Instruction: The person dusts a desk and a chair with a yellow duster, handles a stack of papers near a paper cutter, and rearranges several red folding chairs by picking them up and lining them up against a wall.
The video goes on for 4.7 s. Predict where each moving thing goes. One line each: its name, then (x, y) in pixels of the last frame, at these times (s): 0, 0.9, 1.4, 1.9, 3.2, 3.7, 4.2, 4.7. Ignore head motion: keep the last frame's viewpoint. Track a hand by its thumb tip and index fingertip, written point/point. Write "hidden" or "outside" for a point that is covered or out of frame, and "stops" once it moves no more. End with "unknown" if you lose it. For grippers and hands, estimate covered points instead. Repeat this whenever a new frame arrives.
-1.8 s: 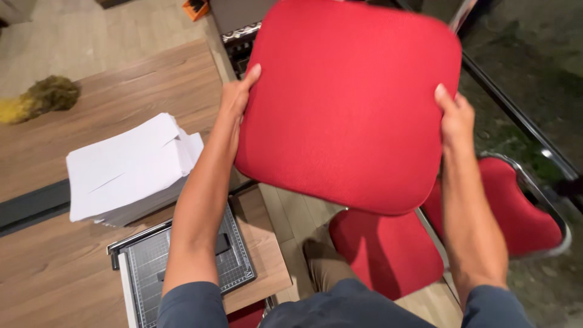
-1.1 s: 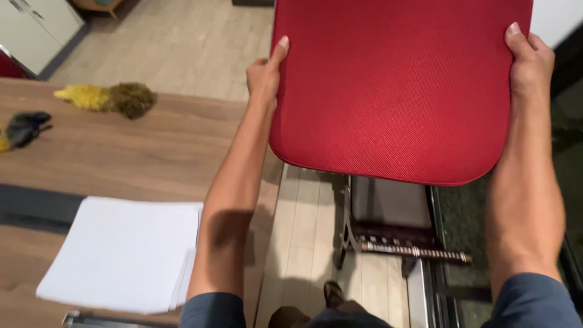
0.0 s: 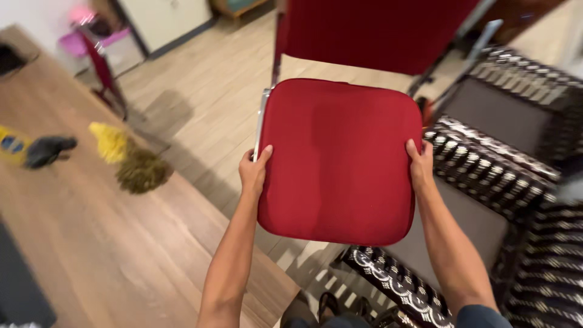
red padded chair with chrome frame: (346, 118) (267, 106) (256, 116) (254, 120) (236, 95) (212, 104) (174, 134) (194, 107)
yellow feather duster: (129, 157) (129, 157) (129, 157) (129, 157) (129, 157) (129, 157) (129, 157) (163, 144)
left hand: (269, 147)/(259, 149) (226, 131)/(213, 137) (220, 134)/(209, 144) (219, 141)/(211, 149) (261, 78)/(265, 73) (239, 93)/(244, 96) (202, 138)/(210, 142) (216, 122)/(227, 132)
right hand: (410, 140)/(416, 137) (304, 121)/(305, 126) (287, 124)/(289, 129) (279, 128)/(284, 134) (231, 49)/(229, 52) (216, 63)/(214, 63) (147, 84)/(138, 86) (154, 109)/(156, 117)

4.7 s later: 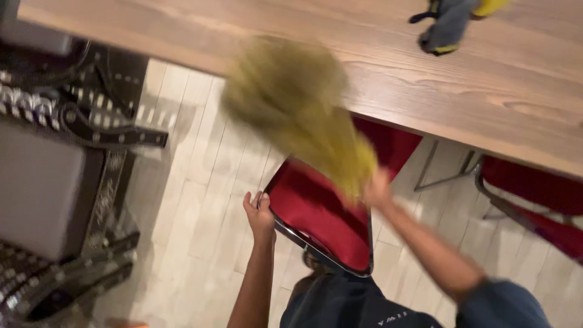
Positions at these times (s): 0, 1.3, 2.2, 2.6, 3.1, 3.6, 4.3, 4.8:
red padded chair with chrome frame: (323, 214) (321, 186) (325, 192) (312, 206) (329, 184) (306, 209) (324, 204) (375, 187)
yellow feather duster: (301, 118) (364, 180) (317, 219) (351, 123) (308, 192) (327, 173) (442, 199) (540, 261)
left hand: (265, 197)/(250, 192) (298, 240)/(276, 231) (280, 257)/(255, 252) (270, 263)/(248, 256) (268, 261)/(247, 255) (269, 263)/(257, 257) (309, 286)/(288, 268) (421, 232)/(389, 226)
right hand: (359, 170)/(350, 160) (410, 217)/(401, 212) (337, 235)/(332, 228) (353, 205)/(343, 197) (343, 218)/(338, 210) (369, 167)/(371, 165) (451, 222)/(450, 218) outside/(570, 320)

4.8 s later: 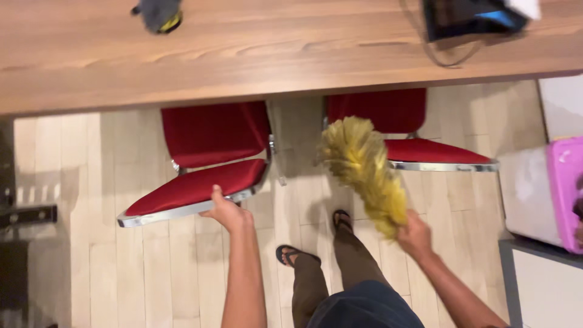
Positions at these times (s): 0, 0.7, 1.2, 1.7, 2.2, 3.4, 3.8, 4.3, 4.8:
red padded chair with chrome frame: (214, 169) (232, 156) (232, 156) (232, 156) (232, 156) (223, 150) (209, 143) stops
red padded chair with chrome frame: (401, 135) (400, 138) (397, 147) (393, 146) (381, 122) (381, 122) (381, 122) hidden hidden
yellow feather duster: (366, 173) (422, 113) (386, 127) (444, 103) (422, 211) (277, 176) (112, 109) outside outside
left hand: (216, 187)/(197, 195) (380, 161)/(349, 160) (389, 163)/(356, 161) (398, 163)/(363, 165) (308, 199)/(291, 204) (167, 192)/(160, 189) (56, 203)/(55, 208) outside outside
right hand: (398, 220)/(395, 211) (454, 123)/(447, 120) (416, 136)/(403, 124) (430, 96)/(431, 90) (418, 182)/(406, 193) (276, 170)/(284, 165) (174, 160)/(176, 139) outside outside

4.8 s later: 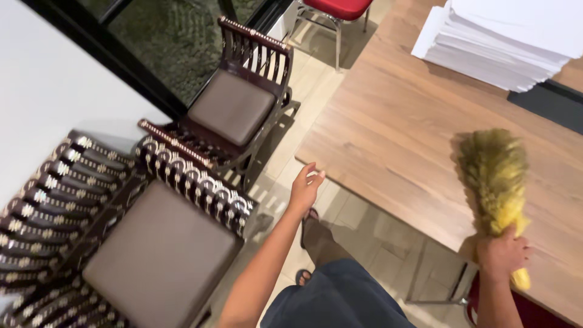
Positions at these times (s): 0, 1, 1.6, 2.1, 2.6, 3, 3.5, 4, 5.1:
red padded chair with chrome frame: (335, 9) (335, 9) (335, 9) (335, 9) (320, 4) (328, 13) (354, 22) (352, 35) (337, 83)
yellow feather duster: (495, 190) (489, 179) stops
left hand: (323, 174)/(315, 164) (335, 80)/(337, 80) outside outside outside outside outside outside outside
right hand: (491, 232)/(514, 222) (387, 107)/(408, 107) (330, 8)/(337, 2) outside outside outside outside outside (313, 8)/(309, 7)

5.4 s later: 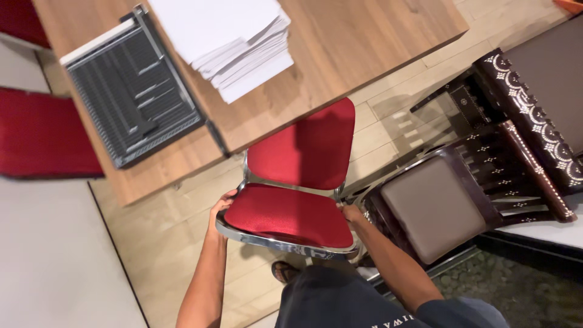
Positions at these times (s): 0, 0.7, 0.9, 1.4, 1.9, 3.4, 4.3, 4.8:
red padded chair with chrome frame: (293, 182) (310, 162) (301, 169) (292, 190) (350, 150) (430, 54) (417, 31) (412, 39)
left hand: (228, 201)/(234, 191) (250, 150)/(262, 146) (233, 155)/(255, 152) (238, 205)/(245, 206) (343, 169)/(357, 173) (515, 61)/(470, 78) (479, 18)/(479, 47) (468, 23)/(479, 27)
right hand: (335, 202)/(331, 210) (349, 173)/(344, 176) (343, 169)/(338, 174) (337, 159)/(339, 165) (434, 117)/(413, 118) outside outside outside

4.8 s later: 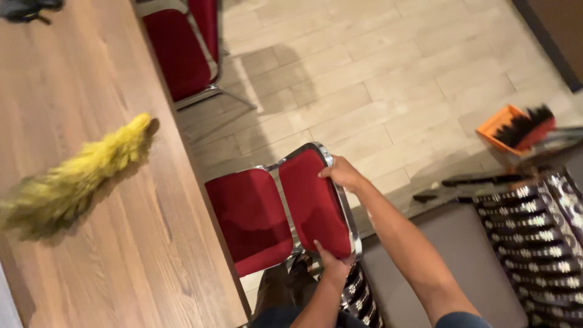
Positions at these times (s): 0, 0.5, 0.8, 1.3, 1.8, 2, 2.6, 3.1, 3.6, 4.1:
red padded chair with chrome frame: (282, 211) (259, 161) (253, 138) (259, 129) (259, 134) (253, 134) (256, 140) (273, 135) (256, 135) (238, 130)
yellow feather duster: (80, 178) (80, 178) (80, 178) (80, 178) (80, 178) (80, 178) (80, 178) (211, 187) (258, 114) (202, 129)
left hand: (312, 238)/(334, 233) (283, 189)/(301, 185) (291, 162)/(316, 170) (301, 147)/(325, 153) (292, 166)/(289, 163) (287, 167)/(284, 162) (293, 161)/(291, 169) (286, 166)/(283, 172) (285, 163)/(286, 169) (220, 84)/(203, 103)
right hand: (320, 171)/(316, 165) (279, 108)/(280, 105) (271, 79)/(272, 77) (285, 70)/(291, 66) (277, 84)/(277, 88) (267, 84)/(268, 88) (168, 115)/(143, 88) (228, 134)/(218, 135) (253, 72)/(253, 68) (241, 80)/(245, 86)

